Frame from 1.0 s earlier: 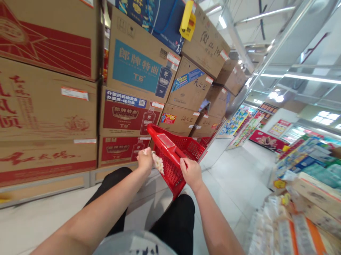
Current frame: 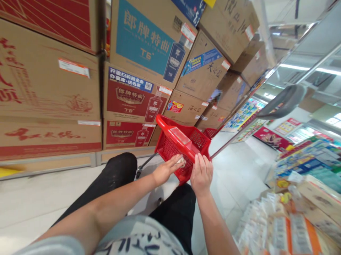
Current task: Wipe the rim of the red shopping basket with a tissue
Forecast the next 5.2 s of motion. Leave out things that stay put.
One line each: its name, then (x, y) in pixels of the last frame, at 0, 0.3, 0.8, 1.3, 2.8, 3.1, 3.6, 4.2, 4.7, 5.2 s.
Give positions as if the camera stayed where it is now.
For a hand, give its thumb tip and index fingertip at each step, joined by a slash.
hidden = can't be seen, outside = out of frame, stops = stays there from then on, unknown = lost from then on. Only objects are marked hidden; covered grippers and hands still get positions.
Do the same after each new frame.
crumpled white tissue: (181, 161) (182, 148) (187, 152) (192, 156) (183, 141) (190, 153) (179, 136) (192, 151) (186, 140) (193, 150)
left hand: (174, 168)/(185, 164) (176, 160)/(185, 153) (178, 157)/(187, 150) (182, 159)/(191, 151) (180, 147)/(188, 139) (184, 156)/(193, 148) (178, 143)/(182, 135) (188, 153)/(192, 146) (186, 146)/(189, 140) (190, 148)/(192, 143)
right hand: (195, 166)/(196, 156) (195, 165)/(196, 155) (194, 165)/(196, 154) (188, 165)/(197, 155) (189, 161)/(195, 151) (191, 162)/(196, 153) stops

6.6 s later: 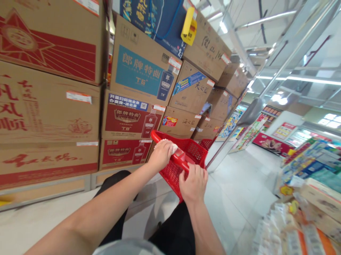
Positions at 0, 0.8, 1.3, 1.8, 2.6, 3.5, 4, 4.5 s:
crumpled white tissue: (174, 148) (183, 153) (186, 149) (187, 153) hidden (163, 150) (167, 144) (167, 146)
left hand: (173, 146)/(175, 146) (181, 148)/(181, 149) (187, 149)/(184, 152) (190, 152)/(185, 153) unknown
right hand: (186, 169)/(188, 162) (182, 165)/(189, 165) (182, 166)/(189, 161) (182, 168)/(188, 163) (187, 176)/(192, 169) stops

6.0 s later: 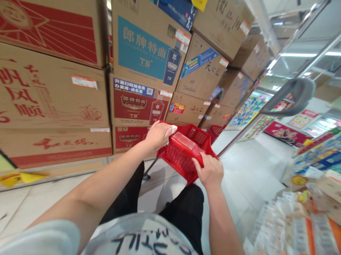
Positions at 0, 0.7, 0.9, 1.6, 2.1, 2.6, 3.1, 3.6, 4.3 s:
crumpled white tissue: (173, 130) (178, 132) (193, 149) (195, 146) (188, 137) (199, 151) (187, 134) (193, 145) (195, 145)
left hand: (173, 132)/(176, 132) (179, 137)/(182, 134) (188, 146)/(191, 142) (193, 145)/(195, 142) (191, 141)/(191, 139) (195, 145)/(197, 144) (188, 138)/(188, 139) (190, 141)/(192, 139) (192, 143)/(194, 142)

